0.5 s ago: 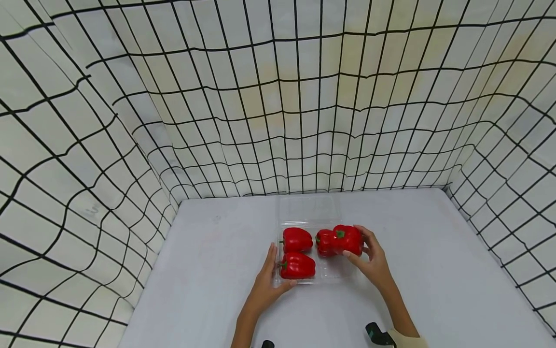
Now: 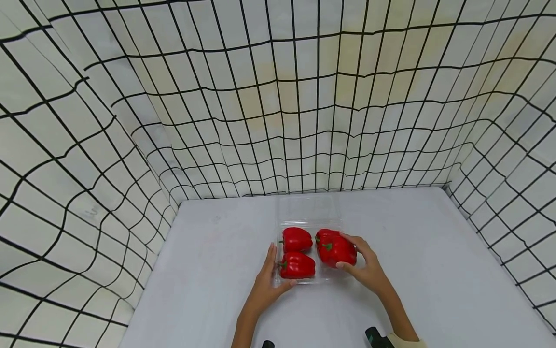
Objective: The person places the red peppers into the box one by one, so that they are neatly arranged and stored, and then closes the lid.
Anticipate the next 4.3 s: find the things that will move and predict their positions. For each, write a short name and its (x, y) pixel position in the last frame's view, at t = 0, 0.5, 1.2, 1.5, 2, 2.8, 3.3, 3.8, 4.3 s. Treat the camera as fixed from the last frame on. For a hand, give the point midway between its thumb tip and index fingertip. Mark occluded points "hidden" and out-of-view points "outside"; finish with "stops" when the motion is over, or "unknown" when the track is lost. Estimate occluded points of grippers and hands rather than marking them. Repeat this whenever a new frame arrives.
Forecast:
red bell pepper: (337, 251) (336, 260) (333, 263) stops
right hand: (328, 248) (322, 256) (317, 261) (317, 260) (318, 258) (324, 253) (343, 221) (337, 210) (330, 215)

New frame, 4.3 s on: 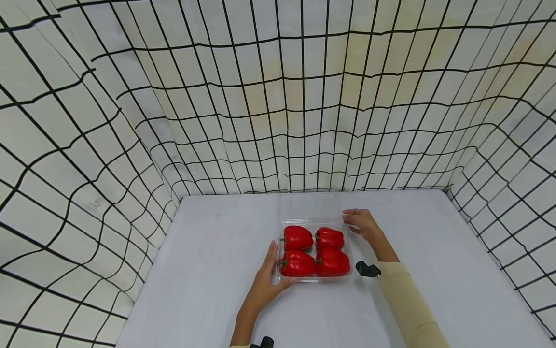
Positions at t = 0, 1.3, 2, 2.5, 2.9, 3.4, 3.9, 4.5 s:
clear plastic hinged box lid: (311, 205) (314, 204) (315, 246) stops
right hand: (332, 214) (340, 216) (341, 230) (341, 236) (345, 249) (344, 276) stops

